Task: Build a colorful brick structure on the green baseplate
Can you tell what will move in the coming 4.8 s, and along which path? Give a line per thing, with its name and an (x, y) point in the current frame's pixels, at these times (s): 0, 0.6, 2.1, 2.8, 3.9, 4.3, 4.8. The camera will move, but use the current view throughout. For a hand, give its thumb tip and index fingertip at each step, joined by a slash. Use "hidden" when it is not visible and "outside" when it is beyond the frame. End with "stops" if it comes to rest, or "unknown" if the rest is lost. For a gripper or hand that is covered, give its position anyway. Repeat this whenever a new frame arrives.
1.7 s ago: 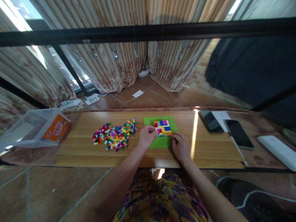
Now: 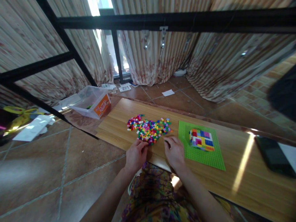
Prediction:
small light purple brick: hidden hidden (164, 151) (192, 155) (192, 139) stops
left hand: (146, 148)/(148, 145) (148, 147)/(148, 143) (164, 153)/(167, 149) (190, 156)/(192, 156) (187, 146)/(192, 140) stops
right hand: (166, 142)/(162, 139) (161, 137)/(158, 138) (168, 151)/(164, 148) (196, 156)/(192, 155) (198, 140)/(196, 139) stops

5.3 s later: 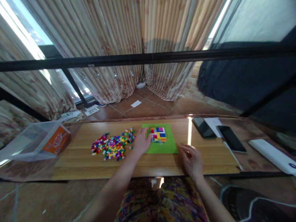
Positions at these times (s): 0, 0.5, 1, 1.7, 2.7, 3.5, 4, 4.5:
green baseplate with colorful brick structure: (158, 138) (158, 138) (161, 152) (161, 156) (158, 152) (158, 150) (158, 150) (159, 148)
left hand: (150, 135)/(150, 129) (155, 137)/(155, 128) (157, 154)/(157, 140) (157, 158)/(152, 143) (128, 154)/(129, 146) (133, 158)/(138, 153) (120, 163)/(122, 158) (98, 151)/(89, 147)
right hand: (182, 150)/(180, 148) (180, 152)/(177, 150) (181, 153)/(179, 152) (168, 143)/(167, 140) (163, 163)/(161, 133) unknown

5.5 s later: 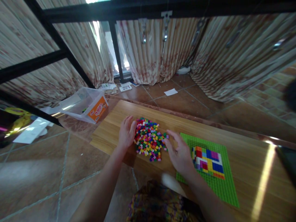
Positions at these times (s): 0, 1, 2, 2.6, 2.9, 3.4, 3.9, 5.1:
pile of loose colorful bricks: (149, 139) (149, 139) (159, 140) stops
small green brick: hidden hidden (229, 154) (216, 147) (204, 144) (199, 145) (198, 146) hidden
left hand: (135, 121)/(134, 116) (139, 124)/(141, 121) (147, 129)/(146, 124) (196, 149)/(198, 143) (196, 149)/(201, 146) (195, 149)/(200, 146) (195, 150)/(199, 146) (163, 133)/(163, 132)
right hand: (166, 141)/(166, 132) (160, 135)/(158, 131) (229, 158)/(226, 151) (220, 148)/(212, 145) (209, 145)/(202, 143) (203, 146)/(196, 145) (201, 147)/(194, 146) (229, 162)/(220, 157)

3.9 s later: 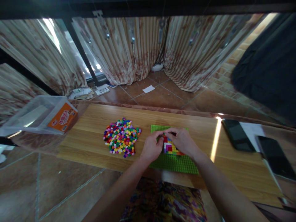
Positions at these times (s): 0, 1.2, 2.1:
left hand: (162, 138)/(165, 134) (135, 129)/(136, 129) (168, 142)/(173, 134)
right hand: (166, 134)/(161, 135) (182, 141)/(178, 139) (175, 142)/(169, 141)

